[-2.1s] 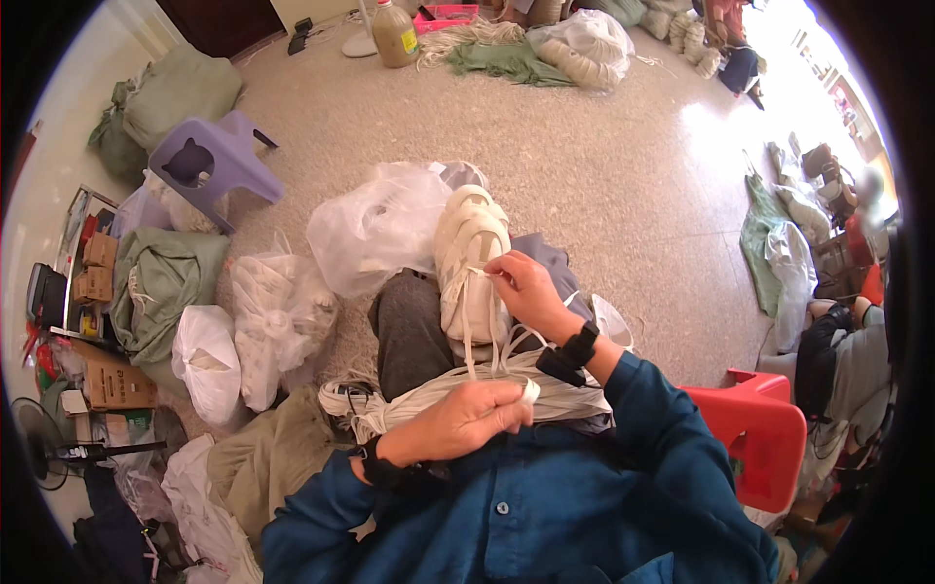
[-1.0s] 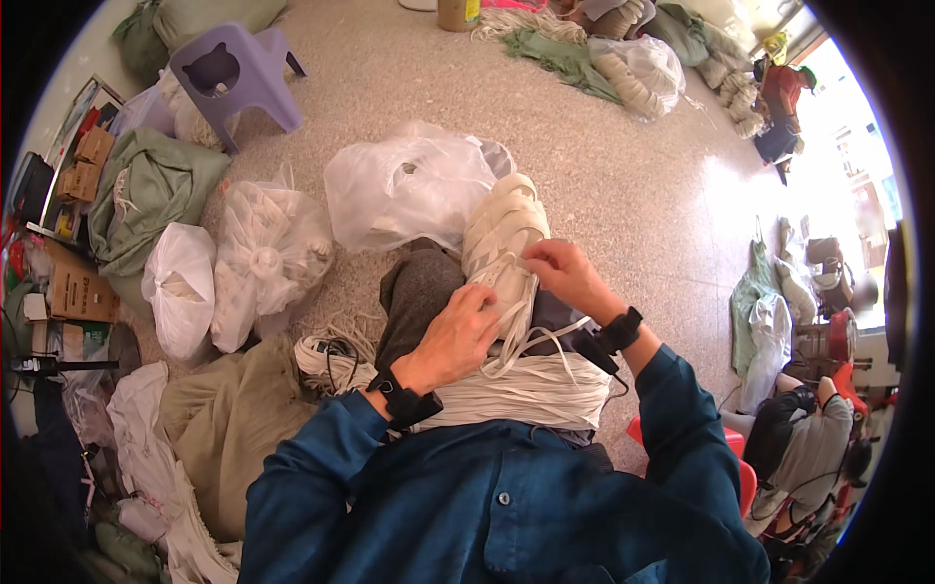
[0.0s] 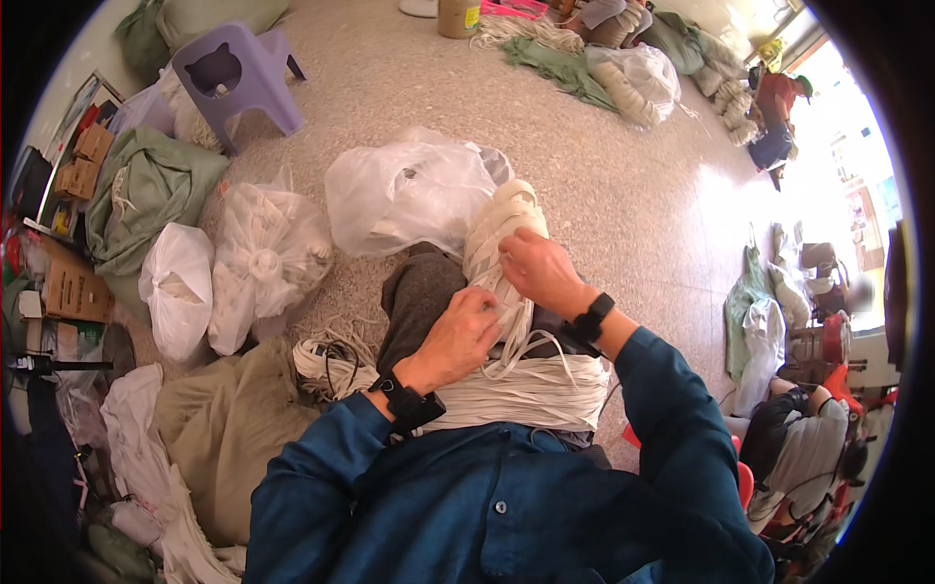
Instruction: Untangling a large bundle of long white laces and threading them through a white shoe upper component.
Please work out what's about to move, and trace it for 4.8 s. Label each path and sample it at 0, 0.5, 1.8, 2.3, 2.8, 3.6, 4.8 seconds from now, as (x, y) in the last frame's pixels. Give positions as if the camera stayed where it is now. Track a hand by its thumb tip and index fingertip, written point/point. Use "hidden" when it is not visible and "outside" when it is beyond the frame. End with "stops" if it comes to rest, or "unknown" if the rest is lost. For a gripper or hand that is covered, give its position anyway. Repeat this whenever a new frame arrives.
white shoelace: (514, 314) (521, 322) (493, 326) (511, 325) (513, 285) (508, 277) (515, 286)
white shoe upper: (498, 272) (508, 275) (551, 282) stops
left hand: (496, 328)/(495, 322) (534, 378)/(529, 404) (469, 311)/(467, 294) (516, 311)/(503, 313) (467, 288)/(456, 297) (277, 273)/(277, 284) (400, 303)/(411, 312)
right hand: (515, 255)/(512, 249) (531, 248)/(541, 222) (504, 355)/(495, 341) (504, 356)/(497, 343) (553, 320)/(546, 324) (699, 371)/(691, 386) (563, 315)/(559, 319)

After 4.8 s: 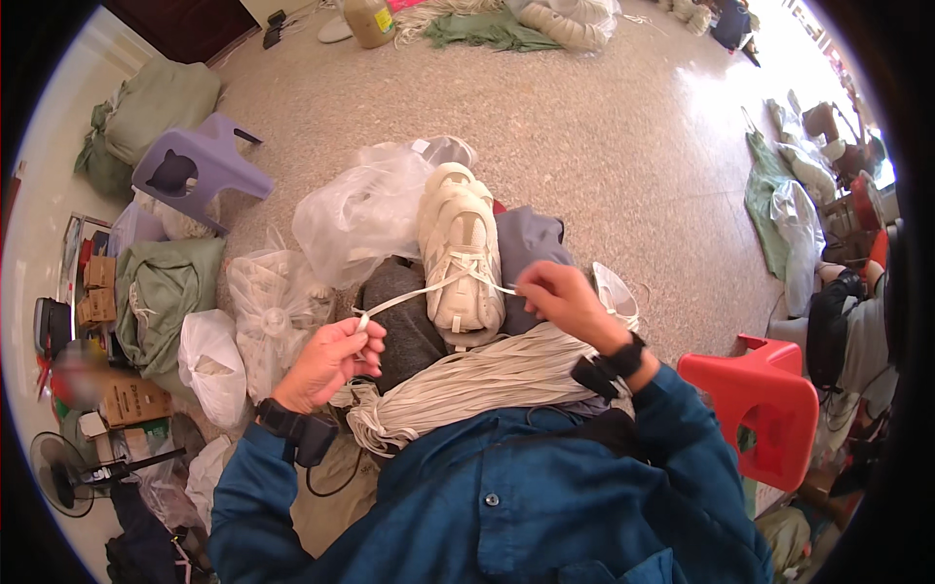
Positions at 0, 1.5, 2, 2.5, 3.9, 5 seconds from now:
white shoelace: (467, 272) (465, 265) (467, 265) (461, 270) (431, 256) (471, 262)
left hand: (363, 325)/(378, 329) (440, 251)/(442, 256) (447, 263)/(438, 256) (498, 309)/(475, 280) (472, 274)/(469, 274) (455, 282)/(456, 278)
right hand: (531, 283)/(530, 287) (499, 266)/(498, 266) (501, 264)/(501, 261) (501, 259)/(503, 257) (494, 272)/(497, 261) (508, 273)/(507, 267)

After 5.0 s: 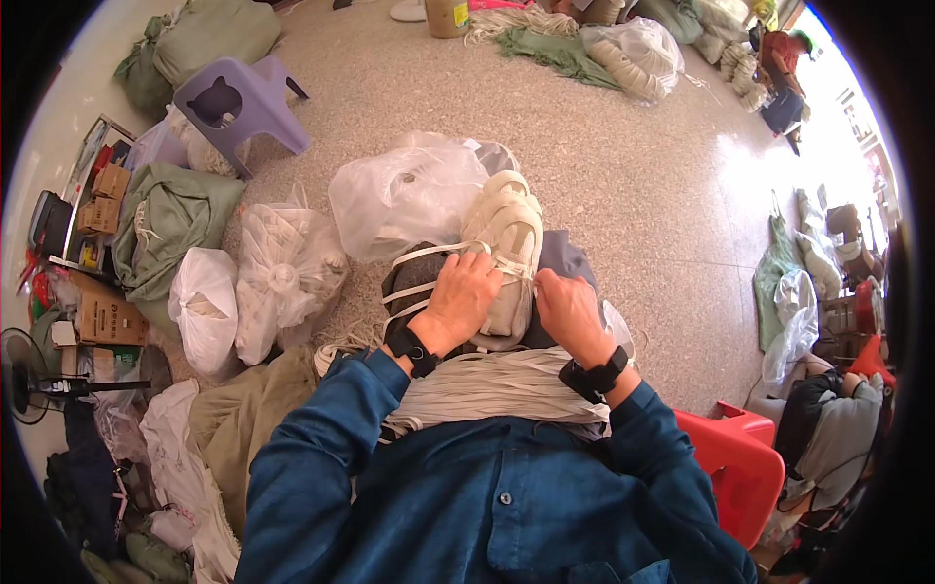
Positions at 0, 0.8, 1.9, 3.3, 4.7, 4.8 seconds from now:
white shoelace: (508, 269) (498, 274) (490, 270) (486, 251) (519, 273) (525, 281)
left hand: (488, 284)/(491, 281) (464, 297)/(463, 298) (432, 325)/(424, 300) (478, 258)/(481, 254) (506, 266)/(501, 270) (513, 278)/(511, 283)
right hand: (541, 288)/(541, 283) (519, 301)/(530, 303) (527, 302)/(523, 275) (494, 268)/(495, 259) (519, 294)/(531, 273) (519, 293)/(532, 272)

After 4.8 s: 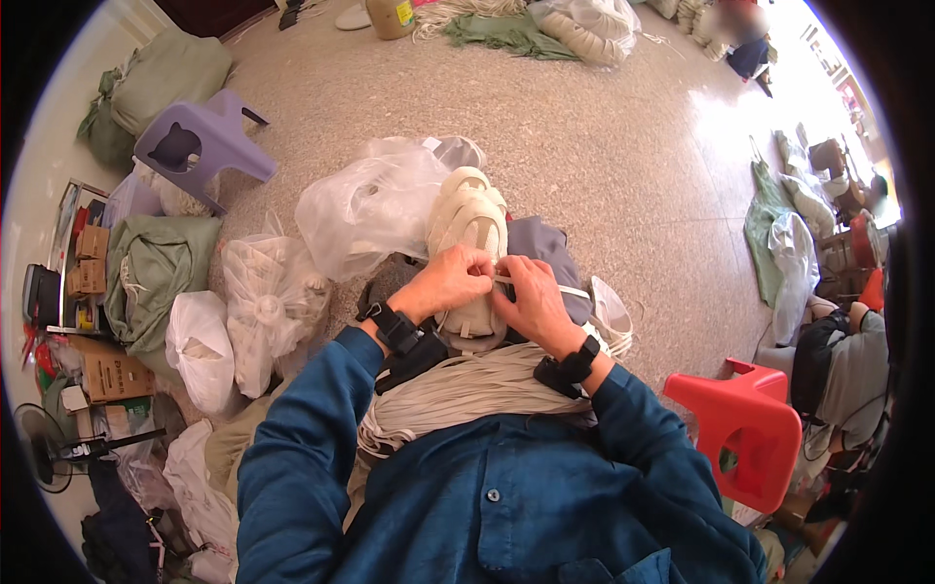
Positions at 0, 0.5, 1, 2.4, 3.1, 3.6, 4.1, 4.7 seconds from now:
white shoelace: (497, 277) (476, 269) (485, 274) (476, 273) (491, 301) (490, 271) (471, 274) (474, 277)
left hand: (483, 276)/(483, 281) (457, 282)/(446, 283) (454, 287)/(447, 279) (448, 284)/(450, 266) (501, 288)/(501, 284) (265, 174)/(296, 143) (237, 311)/(242, 305) (245, 324)/(248, 336)
right hand: (493, 291)/(502, 267) (496, 289)/(511, 286) (608, 332)/(620, 337) (501, 300)/(503, 300) (499, 331)/(502, 331) (618, 316)/(604, 338) (729, 330)/(722, 339) (712, 318)/(707, 317)

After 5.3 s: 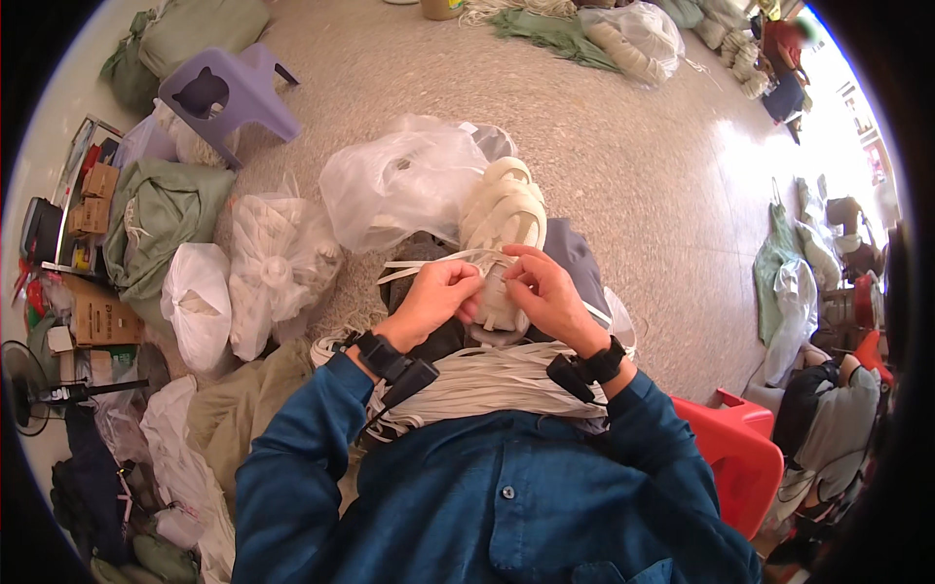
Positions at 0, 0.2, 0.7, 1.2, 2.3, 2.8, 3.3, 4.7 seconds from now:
white shoelace: (482, 257) (505, 262) (507, 262) (501, 259) (503, 259) (500, 260) (498, 260) (513, 275)
left hand: (482, 278)/(483, 285) (487, 265)/(485, 270) (480, 255)/(478, 254) (507, 305)/(505, 288) (516, 298)/(520, 275) (508, 287)/(508, 289) (421, 288)/(420, 279) (501, 276)/(504, 270)
right hand: (512, 286)/(509, 281) (528, 296)/(528, 295) (547, 288)/(547, 285) (543, 284)/(543, 283) (532, 283)/(539, 286) (530, 293)/(541, 290) (537, 281)/(541, 276) (517, 277)/(511, 294)

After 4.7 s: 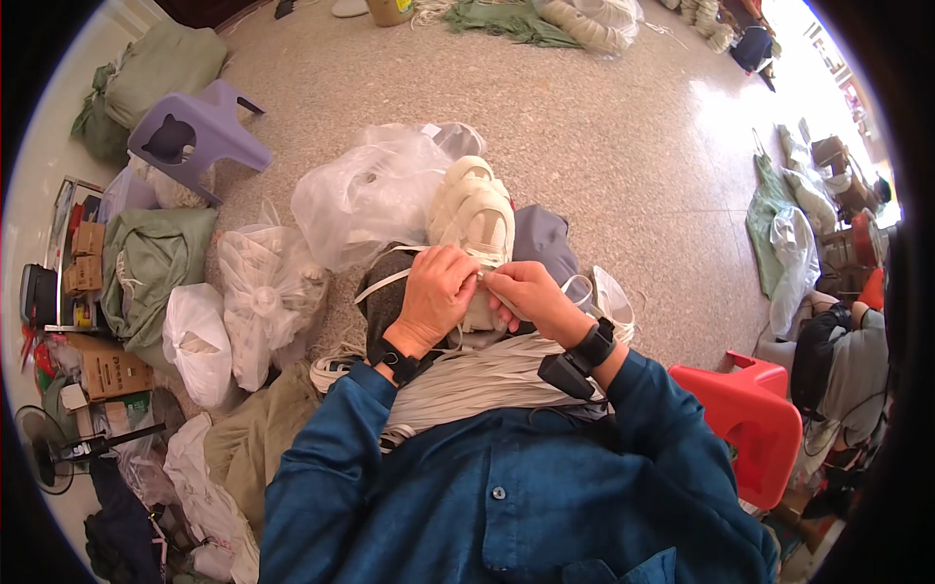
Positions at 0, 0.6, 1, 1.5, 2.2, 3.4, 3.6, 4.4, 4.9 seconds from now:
white shoelace: (484, 273) (490, 269) (493, 270) (483, 267) (458, 278) (477, 258) (479, 261) (465, 258) (457, 257)
left hand: (472, 276)/(473, 269) (477, 275)/(480, 267) (484, 277)/(486, 269) (468, 285)/(467, 273) (265, 336)/(264, 335) (469, 299)/(461, 287) (468, 301)/(460, 290) (460, 280)/(450, 262) (450, 266)/(451, 257)
right hand: (489, 274)/(486, 292) (501, 285)/(502, 280) (506, 280)/(504, 277) (501, 276)/(506, 280) (495, 287)/(505, 281) (504, 272)/(506, 273) (504, 276)/(505, 276) (492, 279)/(485, 273) (468, 268)/(472, 268)

